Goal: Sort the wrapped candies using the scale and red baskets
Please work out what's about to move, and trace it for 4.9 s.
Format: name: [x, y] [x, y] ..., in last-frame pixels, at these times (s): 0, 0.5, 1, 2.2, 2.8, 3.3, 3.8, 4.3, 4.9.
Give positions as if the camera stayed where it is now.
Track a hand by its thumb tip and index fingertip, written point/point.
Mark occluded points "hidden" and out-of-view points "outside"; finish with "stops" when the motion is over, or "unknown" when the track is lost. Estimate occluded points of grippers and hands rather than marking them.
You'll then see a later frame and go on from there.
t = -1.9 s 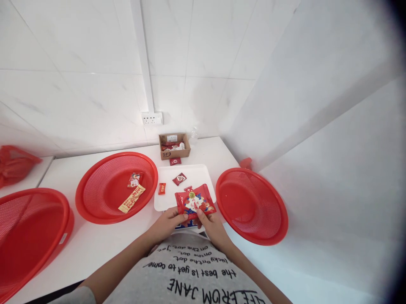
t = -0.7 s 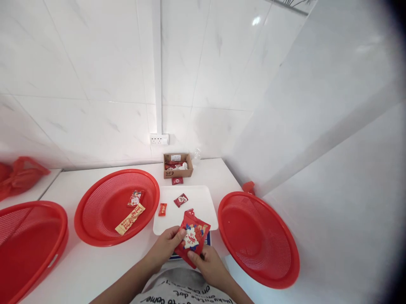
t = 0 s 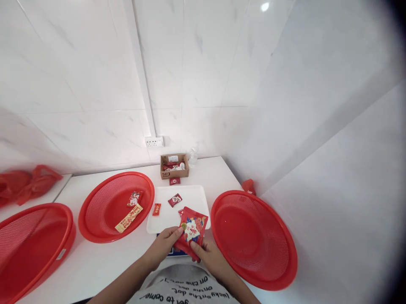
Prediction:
large red printed snack packet: [192, 231] [194, 233] [170, 226] [177, 218] [171, 224] [174, 225] [179, 225] stops
left hand: [184, 226]/[186, 240] [188, 229]/[186, 244] [165, 227]/[164, 238] [169, 221]/[174, 227] [167, 226]/[166, 226] [170, 218]/[173, 219] [176, 230]/[182, 227] [176, 232]/[183, 228] [180, 229]/[181, 225]
right hand: [190, 240]/[189, 252] [192, 241]/[190, 256] [165, 230]/[162, 235] [176, 226]/[173, 236] [179, 222]/[179, 221] [180, 226]/[178, 228] [179, 230]/[178, 231] [183, 232]/[180, 227] [182, 232]/[184, 222]

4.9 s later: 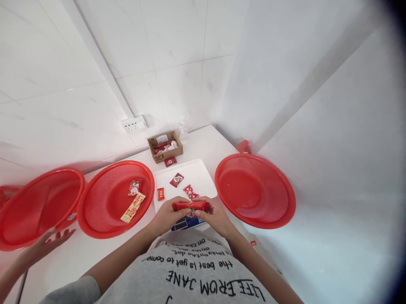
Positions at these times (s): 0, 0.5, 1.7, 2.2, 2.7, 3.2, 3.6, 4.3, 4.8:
large red printed snack packet: [191, 207] [193, 207] [185, 202] [176, 198] [178, 193] [179, 191] [162, 181] [131, 182] [131, 182]
left hand: [191, 210]/[191, 205] [192, 210]/[192, 205] [184, 202]/[185, 199] [174, 206]/[174, 194] [177, 201]/[175, 188] [182, 198]/[179, 184] [162, 184]/[160, 180] [187, 184]/[180, 170] [198, 204]/[196, 190]
right hand: [194, 211]/[193, 201] [195, 207]/[195, 205] [206, 206]/[202, 198] [223, 199]/[223, 193] [217, 204]/[216, 196] [222, 204]/[220, 195] stops

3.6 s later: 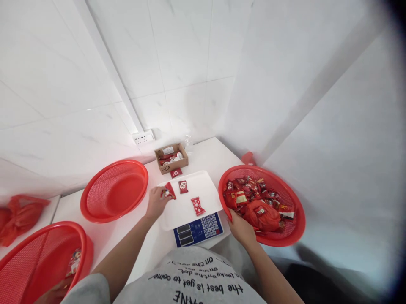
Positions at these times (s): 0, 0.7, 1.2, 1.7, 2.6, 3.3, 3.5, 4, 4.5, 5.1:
large red printed snack packet: [169, 192] [139, 192] stops
dark red candy with white picture: [183, 187] [184, 187] hidden hidden hidden [138, 183] stops
red candy with white dots: [198, 206] [198, 206] [198, 209] [164, 209] [116, 209] stops
red plastic bag: [261, 215] [261, 215] [261, 215] [261, 215] [261, 215] [262, 212] [257, 214] [309, 214] outside outside
left hand: [169, 195]/[167, 191] [193, 195]/[186, 181] [204, 217]/[203, 202] [188, 206]/[191, 208] [139, 188]/[135, 183] [168, 208]/[166, 201] [175, 210]/[174, 202] [177, 212]/[178, 205] [178, 213]/[178, 206] [179, 214]/[179, 208]
right hand: [230, 217]/[227, 208] [230, 218]/[228, 209] [229, 218]/[227, 208] [229, 218]/[228, 209] [234, 207]/[237, 195] [253, 211]/[257, 195] [264, 216]/[266, 205] [304, 216]/[306, 217] outside outside

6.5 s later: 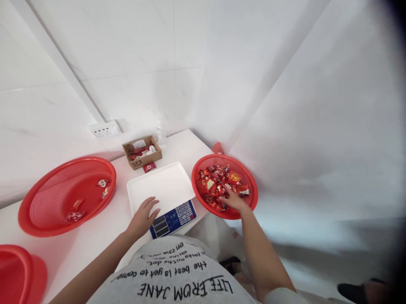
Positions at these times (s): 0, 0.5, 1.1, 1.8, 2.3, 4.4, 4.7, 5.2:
red snack packet: hidden hidden hidden [158, 204] [155, 205] [151, 193] stops
red snack packet with dark lettering: hidden hidden hidden [180, 205] [176, 202] [167, 191] [164, 195] [164, 195]
left hand: [157, 209]/[159, 202] [152, 210]/[154, 204] [154, 211]/[156, 205] [155, 198]/[158, 200] [155, 200]/[155, 200] [172, 207]/[171, 199] [164, 219]/[163, 207] [162, 217]/[162, 206]
right hand: [217, 196]/[222, 185] [220, 185]/[220, 181] [226, 183]/[229, 179] [177, 200]/[177, 193] [174, 198]/[178, 188] [211, 204]/[213, 197] [213, 200]/[214, 198] [204, 183]/[203, 179]

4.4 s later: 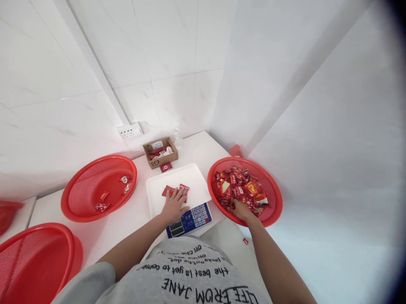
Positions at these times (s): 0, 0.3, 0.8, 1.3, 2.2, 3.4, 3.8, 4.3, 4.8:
dark red wrapped candy: hidden hidden [218, 188] [194, 196] stops
left hand: [188, 207]/[187, 200] [180, 218]/[179, 206] [178, 215]/[178, 205] [176, 216]/[175, 205] [177, 217]/[177, 207] [177, 221]/[177, 210] [179, 221]/[178, 209] [187, 204]/[184, 189] [201, 195]/[196, 182]
right hand: [228, 209]/[230, 202] [231, 204]/[231, 203] [223, 186]/[221, 182] [208, 183]/[207, 176] [225, 208]/[223, 206] [225, 207]/[226, 210] [218, 188]/[215, 182] [216, 207]/[216, 197] [216, 207]/[216, 197]

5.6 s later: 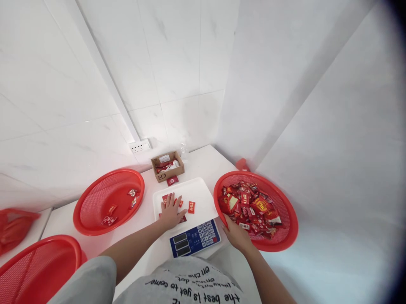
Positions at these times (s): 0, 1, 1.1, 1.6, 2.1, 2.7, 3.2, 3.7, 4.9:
red snack packet: [166, 201] [164, 214] [164, 215] [166, 217] [166, 217] [166, 217] [166, 217] [168, 211] hidden
small orange candy: [192, 207] [186, 212] [186, 213] [183, 211] stops
small orange candy: [180, 203] hidden hidden [180, 211] [180, 211] [180, 211] [180, 211] [184, 211] hidden
red mesh basket: [39, 272] [39, 272] [39, 272] [39, 272] [39, 272] [94, 232] [113, 218] stops
left hand: [185, 209]/[181, 197] [187, 217]/[187, 207] [187, 217]/[187, 205] [137, 215]/[136, 209] [123, 222]/[120, 217] unknown

